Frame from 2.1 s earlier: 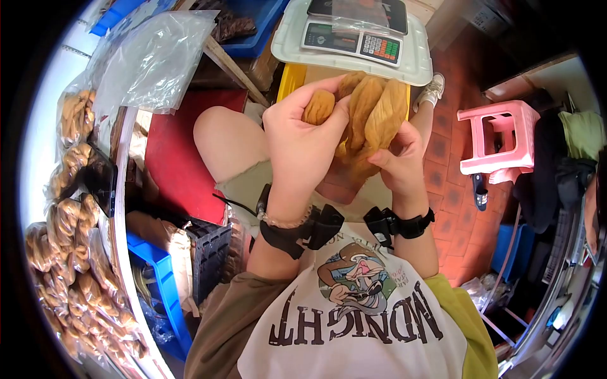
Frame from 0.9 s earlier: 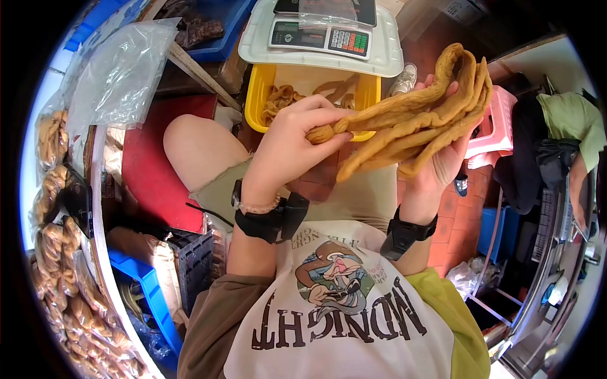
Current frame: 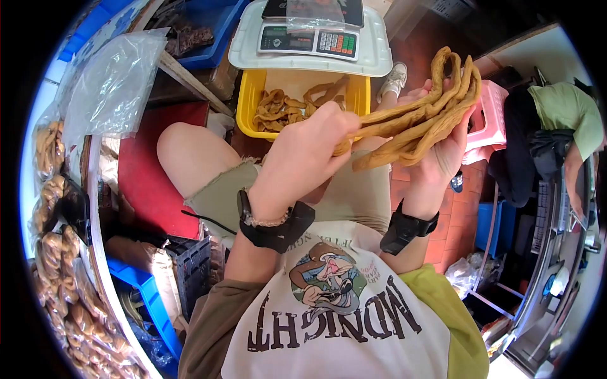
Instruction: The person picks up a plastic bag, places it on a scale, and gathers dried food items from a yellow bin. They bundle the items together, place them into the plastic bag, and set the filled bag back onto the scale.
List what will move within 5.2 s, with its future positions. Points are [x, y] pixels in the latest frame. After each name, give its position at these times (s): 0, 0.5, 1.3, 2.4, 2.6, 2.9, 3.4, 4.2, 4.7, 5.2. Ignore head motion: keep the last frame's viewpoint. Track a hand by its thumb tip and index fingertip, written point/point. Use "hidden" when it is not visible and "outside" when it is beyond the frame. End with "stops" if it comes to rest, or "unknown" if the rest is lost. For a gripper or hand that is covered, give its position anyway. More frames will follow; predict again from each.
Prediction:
bundle of dried yellow-brown strips: [429, 116] [425, 116] [431, 120] [432, 127] [396, 116] [361, 105] [369, 101] [366, 110] [369, 110] [358, 103]
dried yellow-brown strip: hidden hidden hidden [270, 158] [265, 144] [257, 161] [270, 139] [239, 132] [287, 124] [312, 149]
left hand: [350, 141]/[356, 128] [368, 150]/[369, 133] [381, 170]/[376, 149] [268, 92]/[275, 104] [220, 100]/[225, 92] [201, 100]/[233, 74] [224, 105]/[231, 65] [193, 108]/[187, 87] [287, 104]/[274, 79] [318, 139]/[309, 110]
right hand: [471, 107]/[451, 77] [464, 107]/[449, 82] [475, 115]/[459, 85] [461, 156]/[439, 78] [400, 136]/[392, 82] [340, 123]/[362, 77] [350, 119]/[368, 78] [354, 116]/[364, 89] [345, 128]/[358, 93] [331, 125]/[349, 88]

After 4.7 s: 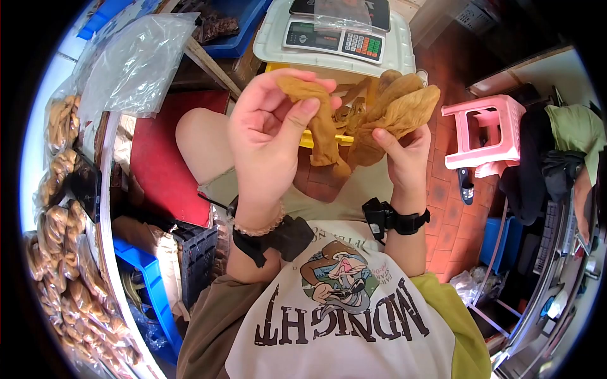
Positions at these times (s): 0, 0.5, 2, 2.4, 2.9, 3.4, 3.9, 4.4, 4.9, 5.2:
bundle of dried yellow-brown strips: [396, 114] [387, 106] [397, 143] [390, 135] [407, 128] [432, 141] [444, 134] [438, 150] [438, 136] [427, 126]
dried yellow-brown strip: [321, 118] [343, 146] [357, 104] [360, 99] [372, 110] [413, 116] [433, 106] [433, 118] hidden hidden
left hand: [323, 99]/[311, 73] [350, 137]/[344, 107] [359, 110]/[351, 93] [357, 109]/[356, 84] [363, 114]/[366, 88] [375, 151]/[378, 125] [382, 134]/[395, 118] [359, 128]/[380, 111] [409, 202]/[377, 117] [397, 186]/[374, 117]
right hand: [372, 130]/[387, 96] [359, 125]/[378, 91] [376, 179]/[379, 113] [369, 165]/[373, 101] [412, 156]/[404, 81] [454, 161]/[429, 92] [478, 149]/[458, 85] [483, 143]/[453, 83] [474, 161]/[436, 85] [440, 150]/[423, 95]

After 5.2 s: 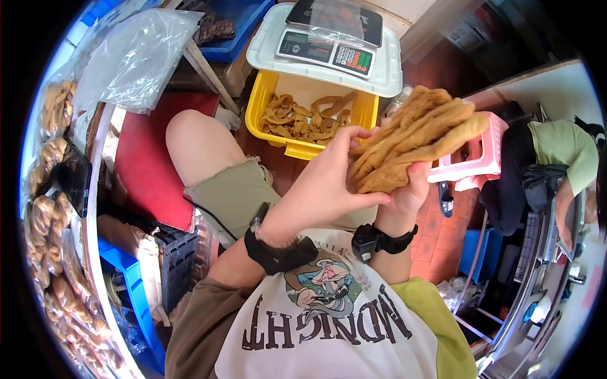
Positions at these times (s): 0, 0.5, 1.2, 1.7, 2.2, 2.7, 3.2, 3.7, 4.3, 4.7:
bundle of dried yellow-brown strips: [413, 140] [386, 147] [384, 153] [390, 174] [277, 105] [248, 95] [241, 91] [240, 88] [237, 96] [242, 111]
dried yellow-brown strip: hidden hidden hidden hidden hidden hidden hidden hidden [311, 73] [263, 92]
left hand: [383, 195]/[363, 130] [370, 190]/[369, 150] [356, 192]/[355, 153] [351, 215]/[352, 162] [326, 148]/[301, 87] [252, 91]/[248, 80] [224, 87]/[230, 77] [225, 90]/[232, 77] [228, 100]/[240, 87] [244, 107]/[258, 79]
right hand: [425, 162]/[410, 111] [406, 123]/[393, 105] [427, 118]/[386, 113] [464, 163]/[398, 127] [243, 124]/[278, 80] [329, 62]/[329, 61] [314, 141]/[314, 139] [309, 145]/[312, 141] [312, 65]/[319, 54] [267, 99]/[282, 79]

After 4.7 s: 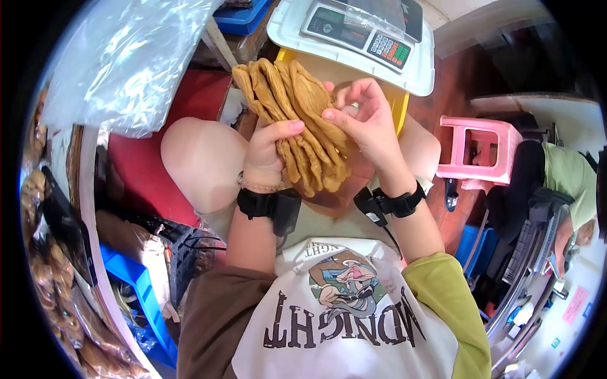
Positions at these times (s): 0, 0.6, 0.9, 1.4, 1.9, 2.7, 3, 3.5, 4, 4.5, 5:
bundle of dried yellow-brown strips: [289, 123] [283, 130] [291, 128] [293, 125] [301, 127] [298, 122] [298, 130] [304, 132] [295, 131] [293, 135] [299, 117]
dried yellow-brown strip: [318, 99] [308, 101] [326, 100] [320, 101] [432, 98] [328, 131] [329, 107] [332, 113] [323, 112] [316, 119] hidden
left hand: [298, 122]/[310, 79] [281, 116]/[289, 90] [300, 129]/[311, 97] [307, 142]/[313, 110] [315, 144]/[320, 111] [311, 139]/[317, 99] [308, 139]/[314, 99] [318, 140]/[337, 93] [286, 114]/[300, 84] [279, 112]/[297, 89] [306, 109]/[302, 79]
right hand: [325, 111]/[343, 86] [350, 126]/[345, 113] [364, 126]/[356, 114] [342, 130]/[345, 110] [449, 116]/[439, 86] [339, 140]/[343, 107] [339, 134]/[346, 107] [339, 138]/[339, 114] [360, 142]/[358, 123] [347, 161]/[344, 140] [314, 171]/[352, 125]

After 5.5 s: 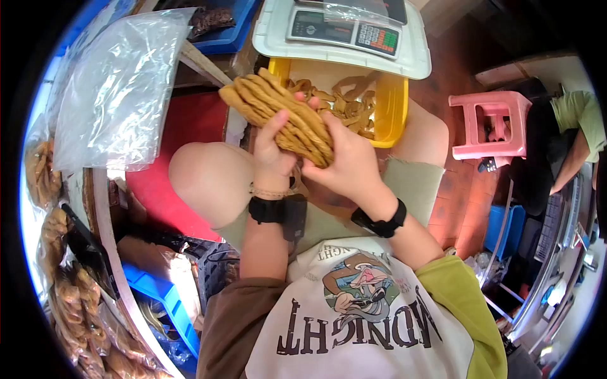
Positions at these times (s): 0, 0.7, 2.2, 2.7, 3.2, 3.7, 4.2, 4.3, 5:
bundle of dried yellow-brown strips: [280, 116] [270, 118] [283, 115] [301, 124] [293, 125] [297, 133] [302, 130] [305, 133] [315, 130]
dried yellow-brown strip: hidden hidden [356, 103] [350, 127] [348, 110] [323, 117] [331, 116] [329, 113] [352, 108]
left hand: [284, 110]/[285, 83] [290, 106]/[276, 93] [262, 104]/[265, 85] [294, 124]/[299, 93] [294, 127]/[298, 94] [289, 120]/[292, 94] [304, 122]/[311, 91] [306, 129]/[310, 99] [323, 134]/[325, 97]
right hand: [310, 157]/[324, 112] [298, 152]/[308, 126] [359, 101]/[353, 94] [378, 138]/[358, 121] [389, 123]/[374, 113] [350, 128]/[341, 115] [342, 131]/[343, 109] [337, 127]/[340, 111] [354, 107]/[360, 110]

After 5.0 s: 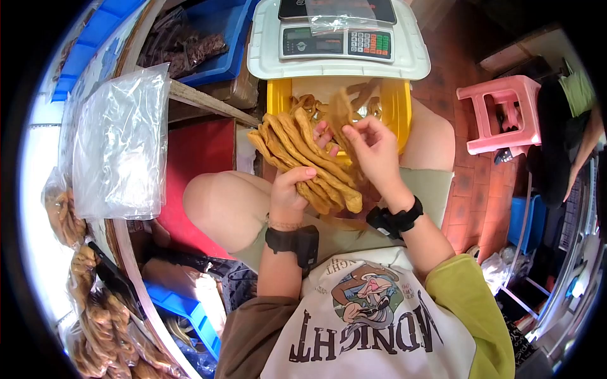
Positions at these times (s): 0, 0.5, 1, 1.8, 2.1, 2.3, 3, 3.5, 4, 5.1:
bundle of dried yellow-brown strips: [305, 159] [309, 158] [306, 156] [313, 153] [295, 161] [281, 161] [292, 160] [283, 159] [289, 157] [292, 145]
dried yellow-brown strip: [343, 128] [326, 129] [326, 127] [308, 131] [303, 132] [294, 133] [306, 137] hidden hidden hidden
left hand: [313, 164]/[312, 123] [319, 171]/[316, 135] [323, 177]/[317, 135] [324, 172]/[320, 133] [283, 167]/[289, 123] [267, 165]/[270, 120] [287, 168]/[289, 128] [278, 158]/[289, 114] [274, 146]/[274, 114] [277, 135]/[279, 115]
right hand: [346, 128]/[353, 129] [340, 142]/[327, 119] [329, 144]/[332, 117] [322, 125]/[329, 105] [334, 165]/[335, 137] [327, 177]/[323, 153] [320, 162]/[326, 160] [319, 206]/[310, 158] [327, 142]/[309, 145] [365, 135]/[367, 131]

